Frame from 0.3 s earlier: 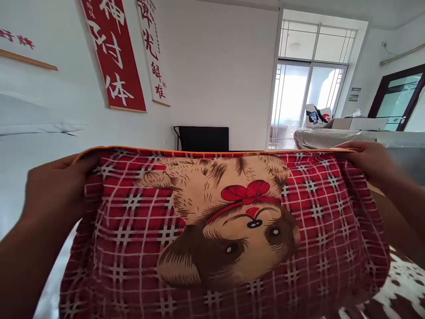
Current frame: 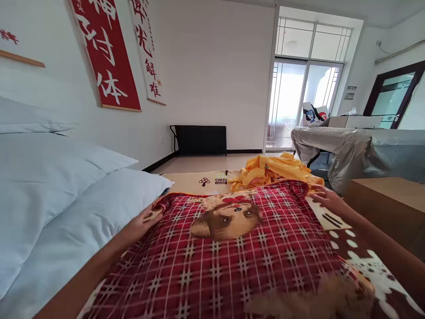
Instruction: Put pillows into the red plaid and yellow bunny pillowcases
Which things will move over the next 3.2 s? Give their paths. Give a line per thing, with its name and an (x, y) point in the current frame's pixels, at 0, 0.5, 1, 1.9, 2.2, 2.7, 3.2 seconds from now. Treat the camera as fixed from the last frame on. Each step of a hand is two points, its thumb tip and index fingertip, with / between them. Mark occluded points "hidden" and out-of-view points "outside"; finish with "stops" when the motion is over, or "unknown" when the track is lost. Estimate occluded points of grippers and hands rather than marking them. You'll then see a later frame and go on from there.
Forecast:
red plaid pillow with dog print: (229, 253) (229, 254) (230, 257) (233, 263) (235, 267) (235, 273) (232, 258)

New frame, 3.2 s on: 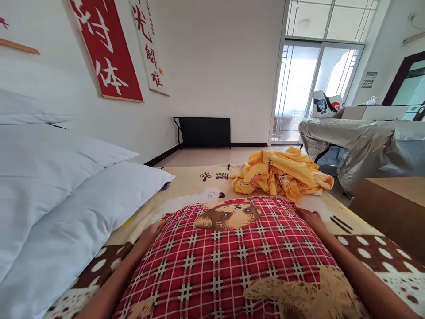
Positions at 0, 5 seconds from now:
left hand: (167, 219)/(171, 223) (254, 207)/(251, 194)

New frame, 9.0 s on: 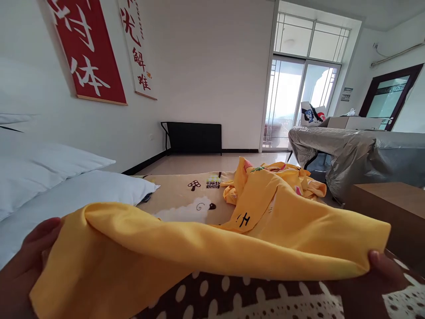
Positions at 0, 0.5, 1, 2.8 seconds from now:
yellow bunny pillowcase: hidden (191, 235) (211, 237) (208, 261)

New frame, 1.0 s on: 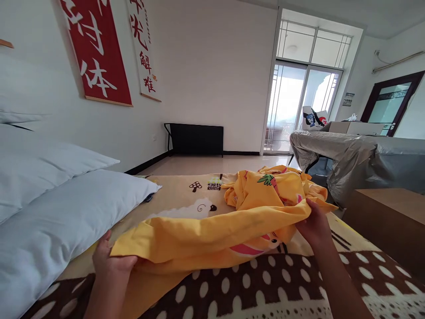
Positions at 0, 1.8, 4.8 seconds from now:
yellow bunny pillowcase: (212, 237) (208, 262) (238, 308)
left hand: (120, 228)/(127, 223) (150, 239)/(144, 249) outside/(143, 307)
right hand: (304, 201)/(303, 199) (283, 220)/(288, 233) (309, 238)/(307, 228)

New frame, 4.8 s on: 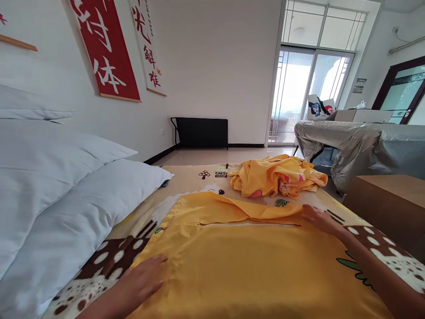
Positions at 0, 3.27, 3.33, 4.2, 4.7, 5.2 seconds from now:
yellow bunny pillowcase: (242, 261) (240, 235) (240, 233) (241, 234) (241, 233) (241, 237)
left hand: (165, 280)/(170, 258) (196, 211)/(193, 206) (196, 212)/(194, 207) (208, 213)/(209, 208) (250, 231)/(253, 222) (240, 232)/(246, 231)

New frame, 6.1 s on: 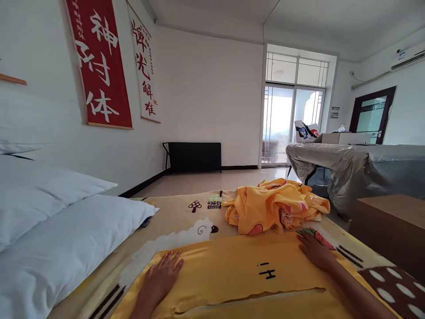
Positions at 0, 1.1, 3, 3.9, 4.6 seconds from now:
yellow bunny pillowcase: (239, 282) (239, 270) hidden outside outside
left hand: (181, 264)/(181, 253) (170, 273)/(179, 260) unknown

